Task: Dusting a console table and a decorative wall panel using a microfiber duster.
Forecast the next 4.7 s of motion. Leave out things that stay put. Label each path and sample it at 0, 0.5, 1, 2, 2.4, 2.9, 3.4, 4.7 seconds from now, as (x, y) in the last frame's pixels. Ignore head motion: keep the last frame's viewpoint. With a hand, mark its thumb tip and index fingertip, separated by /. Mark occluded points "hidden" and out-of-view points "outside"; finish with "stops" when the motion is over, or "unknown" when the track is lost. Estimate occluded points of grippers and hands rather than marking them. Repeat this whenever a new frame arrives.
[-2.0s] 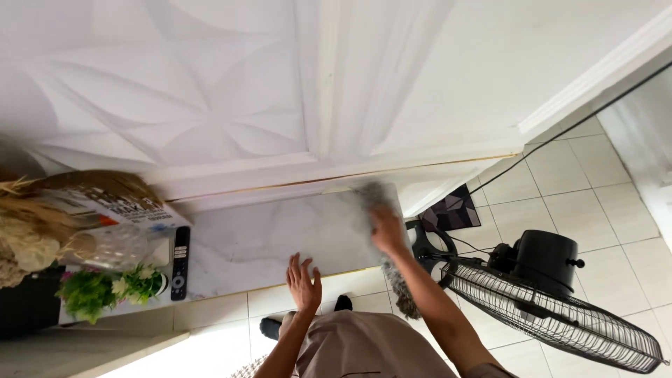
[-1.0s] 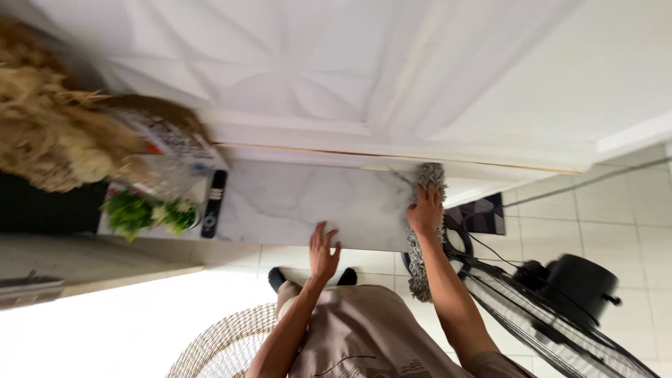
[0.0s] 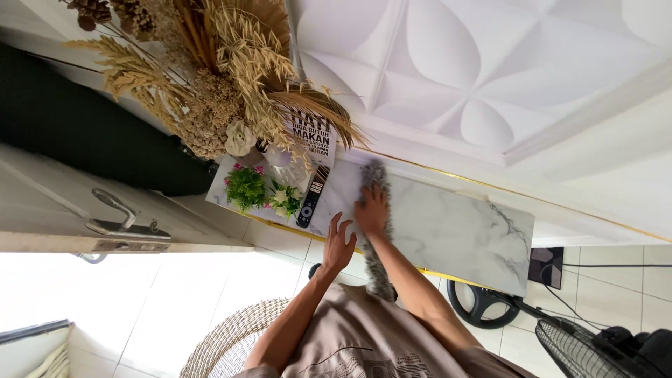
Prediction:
gray fluffy microfiber duster: (375, 229) (342, 218) (324, 227) (328, 231) (327, 228) (333, 216) (383, 231) (497, 290)
left hand: (353, 234)/(350, 221) (369, 202)/(362, 176) (354, 217)/(359, 197) (352, 212)/(352, 191) (352, 207)/(353, 185) (356, 191)/(354, 173) (400, 198)/(395, 183) (430, 242)/(430, 232)
right hand: (359, 203)/(364, 187) (395, 203)/(403, 194) (396, 222)/(407, 209) (396, 223)/(408, 209) (396, 224)/(408, 211) (392, 226)/(404, 212) (398, 244)/(400, 228) (471, 255)/(473, 232)

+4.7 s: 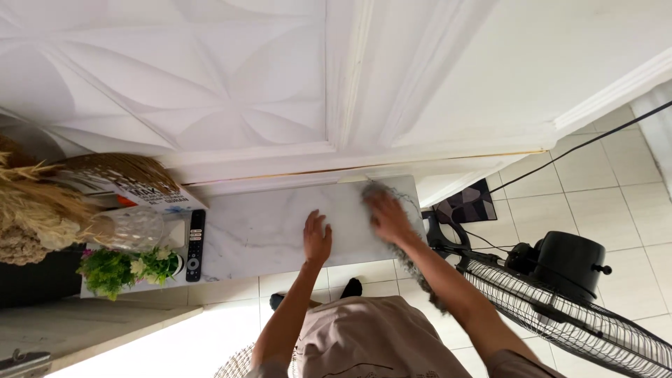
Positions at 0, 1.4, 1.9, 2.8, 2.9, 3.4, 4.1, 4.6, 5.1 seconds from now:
gray fluffy microfiber duster: (404, 248) (382, 245) (356, 243) (388, 263) (398, 261) (388, 277) (403, 256) (373, 246) (352, 235)
left hand: (332, 230)/(329, 221) (320, 225)/(316, 214) (322, 223)/(318, 212) (319, 225)/(315, 215) stops
right hand: (372, 225)/(363, 203) (354, 217)/(350, 204) (331, 221)/(325, 200) (358, 239)/(346, 220) (374, 229)/(372, 207) (352, 260)/(344, 237) (382, 211)/(378, 194) (343, 223)/(333, 208) (323, 225)/(316, 207)

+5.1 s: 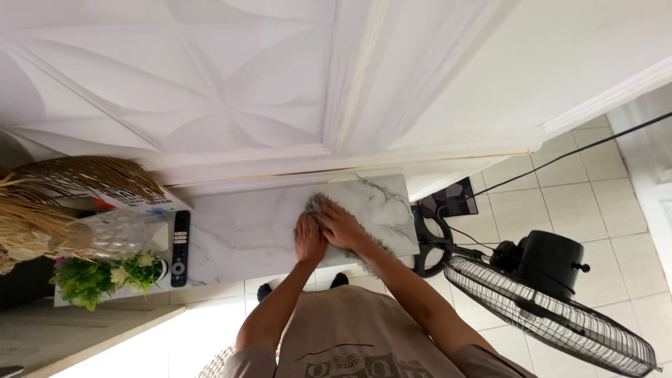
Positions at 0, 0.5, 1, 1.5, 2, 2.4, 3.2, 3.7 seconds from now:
gray fluffy microfiber duster: (357, 237) (369, 246) (303, 251) (331, 248) (349, 238) (348, 235) (347, 235) (362, 240)
left hand: (322, 228)/(317, 218) (318, 235)/(316, 229) (298, 241)/(282, 221) (305, 250)/(291, 229) (287, 261)/(282, 244) (284, 263)/(282, 249) (281, 265)/(281, 254) (281, 269)/(281, 259)
right hand: (327, 227)/(320, 209) (365, 201)/(372, 186) (300, 210)/(303, 194) (332, 305)/(345, 283) (340, 281)/(344, 269) (337, 282)/(348, 268) (347, 283)/(350, 270) (346, 282)/(361, 273)

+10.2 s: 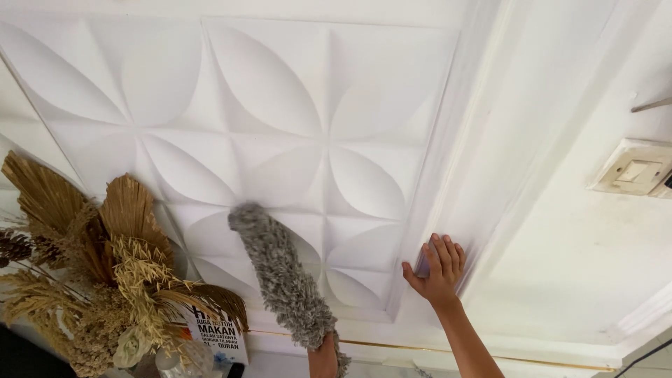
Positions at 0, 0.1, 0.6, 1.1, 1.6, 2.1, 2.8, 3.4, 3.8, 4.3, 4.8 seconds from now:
gray fluffy microfiber duster: hidden hidden (300, 271) (340, 263) (304, 247) (337, 246) (328, 247) (299, 255) (282, 246) (319, 242) (308, 244)

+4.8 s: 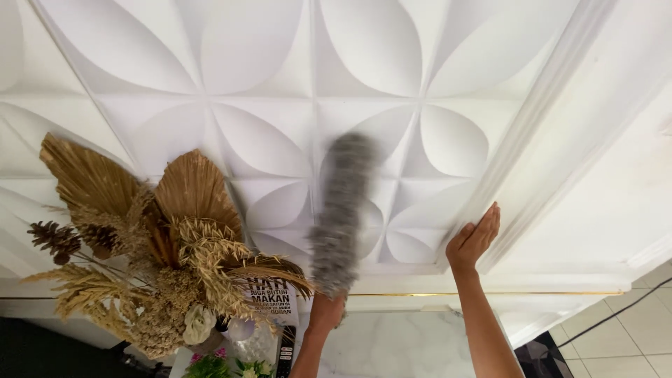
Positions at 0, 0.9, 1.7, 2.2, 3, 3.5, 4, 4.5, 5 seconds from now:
gray fluffy microfiber duster: (340, 216) (324, 238) (326, 237) (347, 242) (311, 236) (352, 237) (345, 234) (318, 231) (298, 236)
left hand: (346, 289)/(339, 285) (352, 309)/(343, 303) (343, 300)/(339, 305) (351, 305)/(344, 301) (346, 298)/(336, 295) (346, 298)/(343, 299) (344, 296)/(334, 286) (342, 295)/(333, 290) (338, 299)/(324, 293)

